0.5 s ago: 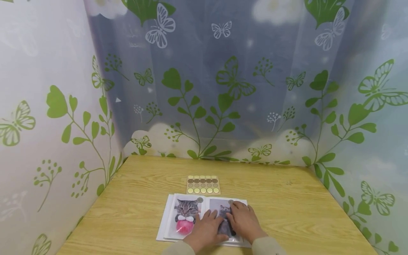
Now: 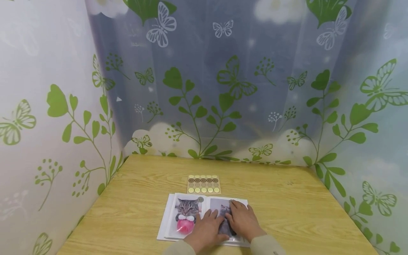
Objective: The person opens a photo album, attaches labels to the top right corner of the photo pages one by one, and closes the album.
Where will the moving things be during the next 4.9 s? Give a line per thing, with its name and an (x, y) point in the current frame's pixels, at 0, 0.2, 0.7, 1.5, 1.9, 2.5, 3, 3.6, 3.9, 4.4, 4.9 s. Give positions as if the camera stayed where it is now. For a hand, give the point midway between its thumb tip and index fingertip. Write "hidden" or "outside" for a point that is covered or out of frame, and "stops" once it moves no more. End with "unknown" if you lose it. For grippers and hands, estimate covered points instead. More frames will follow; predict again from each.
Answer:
right hand: (227, 204) (227, 203) (228, 203) (228, 204) (229, 204) (237, 211) (243, 210) (243, 212) (241, 213) (240, 214) (237, 214)

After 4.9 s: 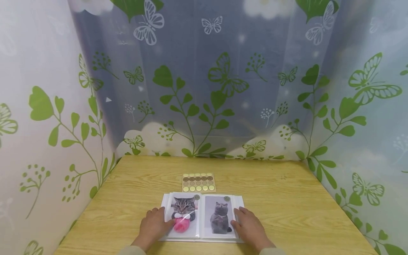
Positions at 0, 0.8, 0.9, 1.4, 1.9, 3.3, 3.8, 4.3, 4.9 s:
left hand: (171, 211) (170, 213) (169, 213) (169, 211) (170, 210) (164, 205) (167, 208) (167, 206) (170, 194)

